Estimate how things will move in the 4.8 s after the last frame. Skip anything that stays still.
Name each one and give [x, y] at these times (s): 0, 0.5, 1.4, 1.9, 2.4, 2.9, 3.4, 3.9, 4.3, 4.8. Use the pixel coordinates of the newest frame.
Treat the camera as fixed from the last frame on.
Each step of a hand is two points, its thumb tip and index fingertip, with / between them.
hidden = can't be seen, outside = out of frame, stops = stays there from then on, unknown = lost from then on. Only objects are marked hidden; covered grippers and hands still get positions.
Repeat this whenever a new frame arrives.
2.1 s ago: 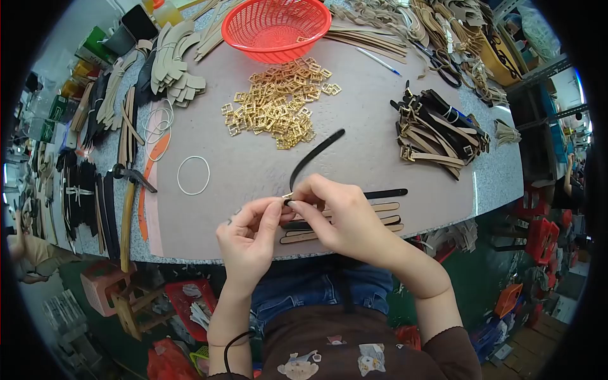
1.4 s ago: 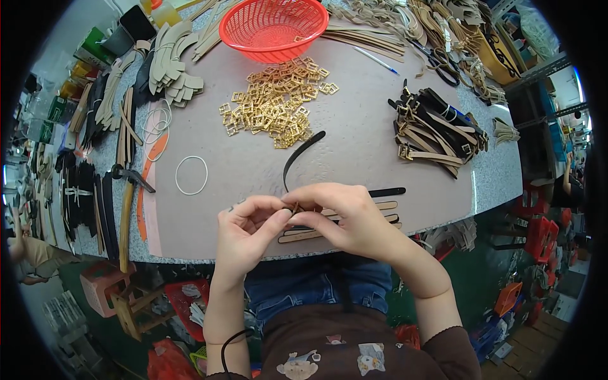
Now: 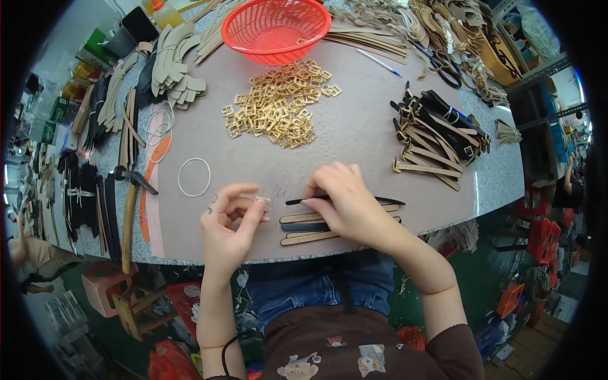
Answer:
black and tan leather strap: [321, 198] [325, 206] [293, 171] [347, 180] [279, 172] [334, 215] hidden hidden hidden hidden
black and tan leather strap: [310, 217] [310, 217] [310, 217] [310, 217] [310, 217] [310, 217] [310, 217] [310, 217] [320, 204] [323, 219]
gold buckle: [262, 199] [283, 204] [283, 200] [285, 206] [287, 211] [322, 224] hidden hidden hidden hidden
gold buckle: hidden hidden hidden hidden hidden hidden hidden [241, 191] [273, 215] [271, 225]
left hand: [262, 206]/[261, 186] [279, 212]/[281, 198] [278, 206]/[274, 201] [282, 209]/[286, 203] [277, 220]/[281, 215] [307, 212]/[311, 209] [268, 140]/[271, 129] [237, 196]/[237, 180] [265, 213]/[268, 197] [268, 221]/[267, 177]
right hand: [312, 202]/[310, 198] [301, 209]/[299, 210] [306, 218]/[294, 209] [296, 216]/[289, 213] [293, 221]/[289, 200] [343, 234]/[337, 230] [406, 143]/[412, 135] [306, 224]/[303, 216] [307, 212]/[299, 207] [308, 226]/[299, 227]

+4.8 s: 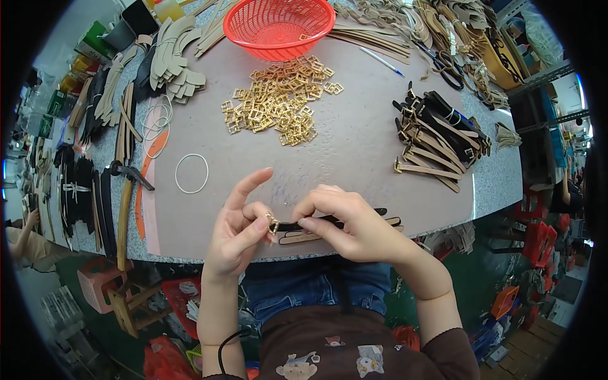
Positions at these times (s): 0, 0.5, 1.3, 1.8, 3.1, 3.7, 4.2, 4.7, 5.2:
black and tan leather strap: [328, 219] [290, 171] [356, 191] [287, 157] hidden hidden hidden hidden hidden
black and tan leather strap: [326, 226] [326, 226] [326, 226] [326, 226] [326, 226] [332, 222] [333, 209] [314, 186] [305, 177]
gold buckle: [272, 223] [276, 199] [286, 203] [292, 206] hidden hidden hidden hidden hidden
gold buckle: hidden hidden hidden hidden hidden [260, 192] [294, 212] [296, 202] [287, 198]
left hand: [269, 220]/[268, 174] [277, 210]/[277, 202] [276, 214]/[278, 206] [280, 216]/[285, 208] [275, 145]/[277, 134] [259, 197]/[263, 179] [286, 208]/[294, 186] [293, 217]/[292, 204] [281, 208]/[281, 200]
right hand: [309, 225]/[301, 227] [306, 214]/[301, 214] [303, 218]/[295, 211] [299, 219]/[300, 209] [360, 184]/[360, 177] [308, 222]/[303, 213] [307, 208]/[304, 204] [304, 212]/[304, 210] [306, 218]/[301, 217]

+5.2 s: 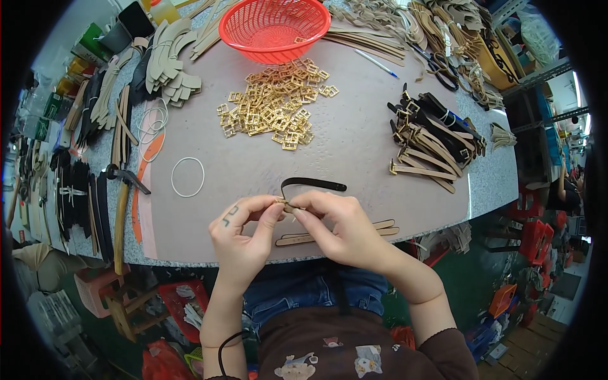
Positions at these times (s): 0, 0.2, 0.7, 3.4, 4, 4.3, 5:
black and tan leather strap: [300, 180] [300, 184] [359, 208] hidden hidden hidden hidden
black and tan leather strap: [306, 238] [306, 238] [306, 238] [328, 216] [288, 164] [290, 165] [304, 183]
gold buckle: hidden hidden hidden [286, 221] [283, 202] [289, 205] [281, 208]
right hand: [302, 221]/[297, 220] [302, 219]/[294, 217] [295, 216]/[291, 212] [302, 225]/[300, 224] [312, 220]/[310, 217] [309, 222]/[303, 218] [302, 218]/[297, 209]

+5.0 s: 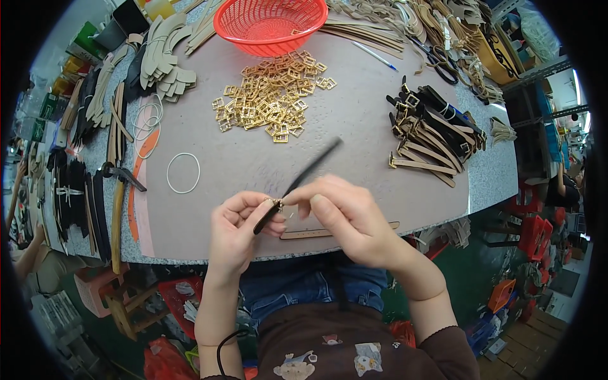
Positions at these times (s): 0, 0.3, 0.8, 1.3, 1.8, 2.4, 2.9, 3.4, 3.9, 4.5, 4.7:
black and tan leather strap: [302, 177] [327, 173] [293, 161] hidden hidden hidden hidden hidden hidden hidden hidden
black and tan leather strap: [328, 232] [328, 232] [328, 232] [328, 232] [328, 232] [328, 232] [328, 232] [335, 204] [325, 214] [295, 165] [293, 158]
gold buckle: [278, 203] [280, 200] [290, 214] hidden hidden hidden hidden hidden hidden hidden hidden
gold buckle: hidden hidden hidden hidden hidden hidden hidden [265, 207] [284, 226] [283, 202] [282, 200]
left hand: [272, 212]/[273, 202] [279, 210]/[283, 203] [278, 219]/[283, 211] [291, 204]/[295, 195] [278, 142]/[269, 131] [279, 149]/[275, 141] [265, 152]/[264, 147] [261, 205]/[258, 205] [279, 214]/[286, 193] [279, 205]/[276, 203] [279, 204]/[276, 202]
right hand: [299, 214]/[294, 204] [294, 219]/[291, 208] [299, 226]/[295, 202] [403, 155]/[402, 149] [330, 207]/[333, 199] [316, 226]/[318, 222] [316, 230]/[316, 226] [310, 213]/[304, 206] [298, 222]/[292, 217] [302, 219]/[298, 210] [301, 226]/[295, 218]

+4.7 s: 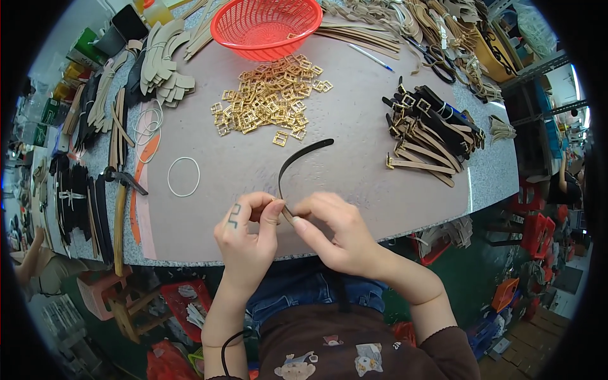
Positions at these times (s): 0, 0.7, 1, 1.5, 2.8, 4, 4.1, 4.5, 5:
black and tan leather strap: [290, 161] [305, 175] [348, 193] [282, 163] hidden hidden hidden hidden hidden
gold buckle: [281, 202] [284, 207] [286, 212] [289, 220] hidden hidden hidden hidden hidden
bunch of tan and black buckled straps: [424, 142] [424, 142] [424, 142] [424, 142] [448, 151] [429, 150] [414, 150] [379, 143] [351, 146]
white rubber band: [183, 177] [183, 177] [183, 177] [183, 177] [183, 177] [183, 177] [183, 177] [197, 192] [234, 228]
left hand: [278, 206]/[275, 205] [278, 208]/[277, 207] [280, 210]/[285, 209] [278, 221]/[282, 219] [401, 152]/[430, 126] [393, 133]/[401, 129] [402, 141]/[412, 130] [241, 182]/[225, 140] [227, 216]/[189, 134]
right hand: [300, 228]/[294, 220] [303, 223]/[295, 215] [296, 225]/[291, 215] [300, 230]/[298, 218] [433, 164]/[435, 153] [346, 181]/[371, 113] [347, 184]/[358, 121] [335, 170]/[319, 159] [316, 163]/[287, 142]

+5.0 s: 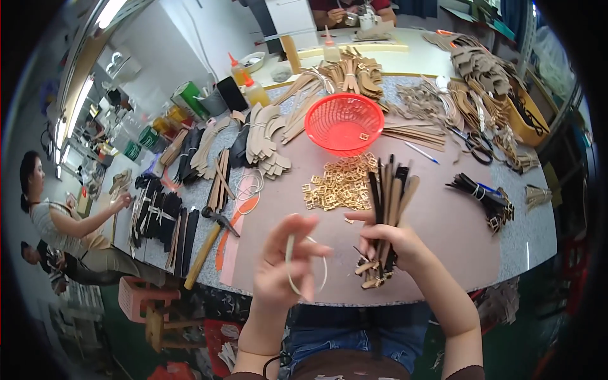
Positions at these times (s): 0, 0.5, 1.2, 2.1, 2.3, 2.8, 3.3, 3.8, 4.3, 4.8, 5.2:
bunch of tan and black buckled straps: [387, 223] [374, 257] [430, 228] [485, 200] [484, 200] [496, 207] [495, 207] [426, 239] [412, 253] [416, 253] hidden
bundle of black buckled straps: [484, 197] [484, 197] [484, 197] [484, 197] [484, 197] [484, 197] [485, 193] [407, 213] [395, 228] [403, 230] hidden
white rubber band: [306, 266] [353, 230] [399, 234] [456, 189] hidden hidden hidden hidden hidden hidden hidden
left hand: [302, 258]/[286, 205] [361, 248]/[348, 175] [387, 234]/[387, 183] [450, 190]/[470, 176] [451, 192]/[473, 178] [464, 196]/[480, 186] [457, 194]/[478, 181] [382, 209]/[401, 189] [381, 230]/[390, 204] [384, 237]/[394, 212] unknown
right hand: [367, 235]/[349, 219] [380, 264]/[367, 254] [395, 244]/[388, 228] [521, 221]/[521, 222] [510, 226]/[511, 227] [509, 227]/[509, 228] [504, 239]/[501, 235] [457, 253]/[452, 234] [445, 257]/[448, 238] [450, 259]/[457, 233] [451, 261]/[467, 231]

